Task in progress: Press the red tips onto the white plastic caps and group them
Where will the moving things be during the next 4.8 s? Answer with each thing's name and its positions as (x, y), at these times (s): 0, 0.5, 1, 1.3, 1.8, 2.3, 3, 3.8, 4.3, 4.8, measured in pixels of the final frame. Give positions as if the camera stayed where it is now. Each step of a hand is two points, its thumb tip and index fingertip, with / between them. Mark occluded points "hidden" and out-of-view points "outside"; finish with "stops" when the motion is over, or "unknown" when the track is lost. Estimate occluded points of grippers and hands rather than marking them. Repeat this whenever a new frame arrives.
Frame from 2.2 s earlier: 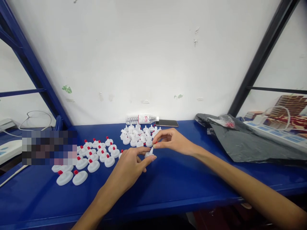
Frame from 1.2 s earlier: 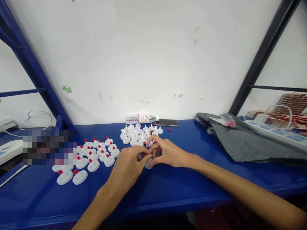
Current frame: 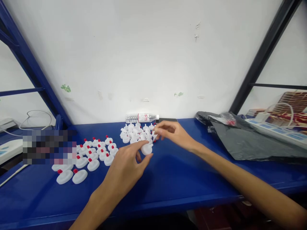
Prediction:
white plastic cap: (146, 149) (146, 149) (146, 149) (147, 149) (147, 151) (147, 152) (162, 141) hidden hidden hidden
white plastic cap: hidden hidden hidden hidden hidden hidden hidden (150, 150) (148, 163) (150, 166)
small red tip: hidden (169, 130) (168, 134) (160, 133) (153, 140) (151, 146) (162, 135) hidden hidden hidden
small red tip: hidden hidden hidden hidden hidden hidden (138, 154) (148, 147) hidden hidden
left hand: (151, 153)/(151, 142) (150, 152)/(150, 143) (150, 153)/(149, 146) (150, 152)/(149, 145) (150, 154)/(150, 146) (149, 155)/(150, 152) (134, 150)/(138, 152) (142, 151)/(149, 151) (151, 149)/(155, 150) (149, 159)/(155, 162)
right hand: (157, 133)/(155, 133) (169, 130)/(170, 131) (167, 133)/(170, 136) (161, 133)/(163, 135) (153, 145)/(151, 139) (150, 151)/(149, 147) (161, 137)/(161, 139) (150, 148)/(149, 146) (148, 160)/(143, 131) (153, 164)/(142, 144)

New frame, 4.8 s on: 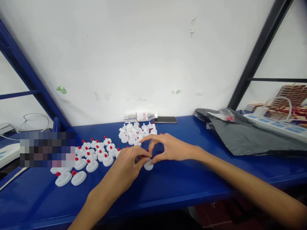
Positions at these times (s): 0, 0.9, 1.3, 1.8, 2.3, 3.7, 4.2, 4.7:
white plastic cap: (149, 165) (134, 161) stops
white plastic cap: hidden hidden hidden hidden hidden (149, 178) (111, 172) hidden
small red tip: hidden (147, 149) (147, 149) (147, 149) (147, 149) hidden (108, 166) hidden
left hand: (148, 158)/(153, 160) (131, 155)/(135, 156) (140, 150)/(141, 147) (142, 156)/(149, 156) (142, 148)/(144, 146) (146, 173)/(149, 177) (107, 166)/(112, 167) (141, 144)/(135, 131)
right hand: (151, 162)/(140, 143) (156, 130)/(150, 129) (155, 129)/(151, 126) (153, 132)/(147, 131) (153, 133)/(148, 132) (157, 132)/(151, 127) (157, 134)/(150, 134) (155, 133)/(139, 134)

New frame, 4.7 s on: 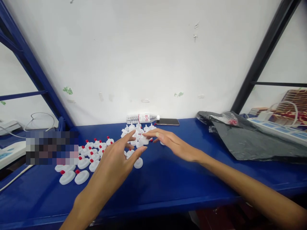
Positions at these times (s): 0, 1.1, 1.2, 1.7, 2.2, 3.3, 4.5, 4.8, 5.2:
white plastic cap: (141, 141) (130, 143) (130, 143) (137, 147) (144, 147) (153, 153) stops
small red tip: hidden hidden hidden (147, 143) (147, 144) hidden (153, 148) stops
left hand: (144, 145)/(137, 132) (137, 145)/(133, 140) (137, 145)/(133, 140) (144, 151)/(142, 142) (152, 152)/(148, 139) (125, 135)/(128, 135) (131, 140)/(130, 131) (133, 142)/(131, 131) (133, 138)/(131, 128)
right hand: (158, 135)/(142, 135) (154, 143)/(152, 142) (154, 143)/(153, 144) (149, 143)/(148, 144) (148, 145)/(147, 146) (137, 141)/(138, 141) (145, 139)/(142, 139) (134, 133)/(131, 133) (134, 132)/(132, 130)

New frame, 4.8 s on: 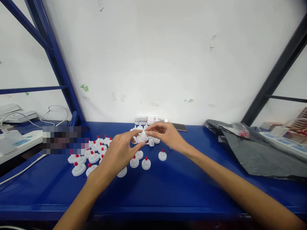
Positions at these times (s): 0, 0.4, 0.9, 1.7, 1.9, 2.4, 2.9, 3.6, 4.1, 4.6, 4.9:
white plastic cap: (140, 139) (141, 136) (145, 135) (151, 155) stops
white plastic cap: hidden hidden hidden (157, 140) (147, 134) (138, 136) (137, 138) (141, 139) (157, 139) (159, 145) (159, 145)
small red tip: (146, 131) (145, 132) (147, 133) (151, 150) stops
small red tip: hidden hidden hidden hidden (157, 140) (157, 140) (155, 131) (146, 134) (157, 135) (158, 141) (158, 141)
left hand: (145, 142)/(143, 132) (146, 138)/(144, 129) (148, 139)/(144, 126) (140, 134)/(143, 130) (147, 139)/(146, 130) (143, 137)/(141, 130) (142, 140)/(143, 131) (146, 142)/(145, 126) (144, 137)/(143, 124) (141, 135)/(143, 126) (141, 135)/(143, 127)
right hand: (148, 133)/(145, 134) (148, 132)/(146, 130) (148, 135)/(146, 138) (157, 138)/(158, 138) (151, 133)/(151, 135) (158, 140)/(158, 140) (155, 133)/(153, 131) (146, 139)/(146, 135) (156, 139)/(156, 139) (160, 134)/(159, 131) (163, 132)/(162, 129)

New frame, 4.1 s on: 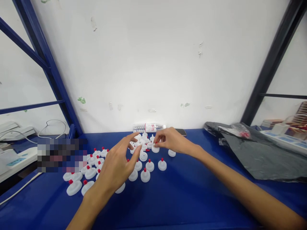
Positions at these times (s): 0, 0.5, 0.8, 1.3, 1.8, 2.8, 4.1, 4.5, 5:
white plastic cap: (155, 148) (157, 155) stops
white plastic cap: hidden (159, 141) (159, 137) (143, 147) (137, 145) (138, 147) (138, 151) (141, 152) (169, 144)
small red tip: (154, 144) (157, 149) stops
small red tip: hidden hidden hidden hidden hidden (144, 141) (142, 149) (150, 146) (158, 144)
left hand: (141, 147)/(139, 133) (138, 145)/(139, 136) (138, 146)/(140, 137) (145, 150)/(145, 142) (141, 147)/(140, 139) (144, 149)/(142, 139) (138, 154)/(140, 147) (148, 155)/(147, 136) (142, 147)/(143, 137)
right hand: (154, 148)/(154, 147) (159, 141)/(158, 138) (162, 140)/(161, 136) (152, 136)/(146, 135) (160, 141)/(161, 142) (145, 141)/(143, 143) (143, 150)/(141, 153) (145, 151)/(143, 153) (165, 138)/(168, 142)

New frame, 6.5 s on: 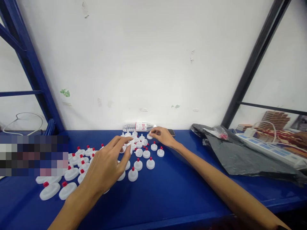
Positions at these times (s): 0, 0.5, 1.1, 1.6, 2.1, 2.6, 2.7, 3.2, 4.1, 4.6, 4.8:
white plastic cap: (150, 136) (127, 143) (126, 146) (127, 147) (128, 146) (127, 146) (128, 146) (140, 136) (161, 141) hidden hidden
small red tip: hidden hidden hidden (147, 133) (132, 138) (133, 142) (134, 143) (144, 132) hidden hidden hidden
left hand: (131, 147)/(133, 138) (131, 146)/(131, 137) (130, 147)/(131, 140) (132, 148)/(132, 142) (134, 147)/(134, 142) (133, 148)/(133, 137) (135, 150)/(132, 136) (134, 148)/(132, 132) (128, 145)/(130, 134) stops
right hand: (149, 134)/(149, 135) (140, 130)/(136, 132) (152, 135)/(149, 135) (152, 136)/(147, 136) (135, 140)/(130, 138) (136, 141)/(133, 139) (136, 141)/(132, 141) (145, 129)/(141, 134) (156, 132)/(158, 135) (143, 143)/(143, 146) (144, 141)/(145, 145)

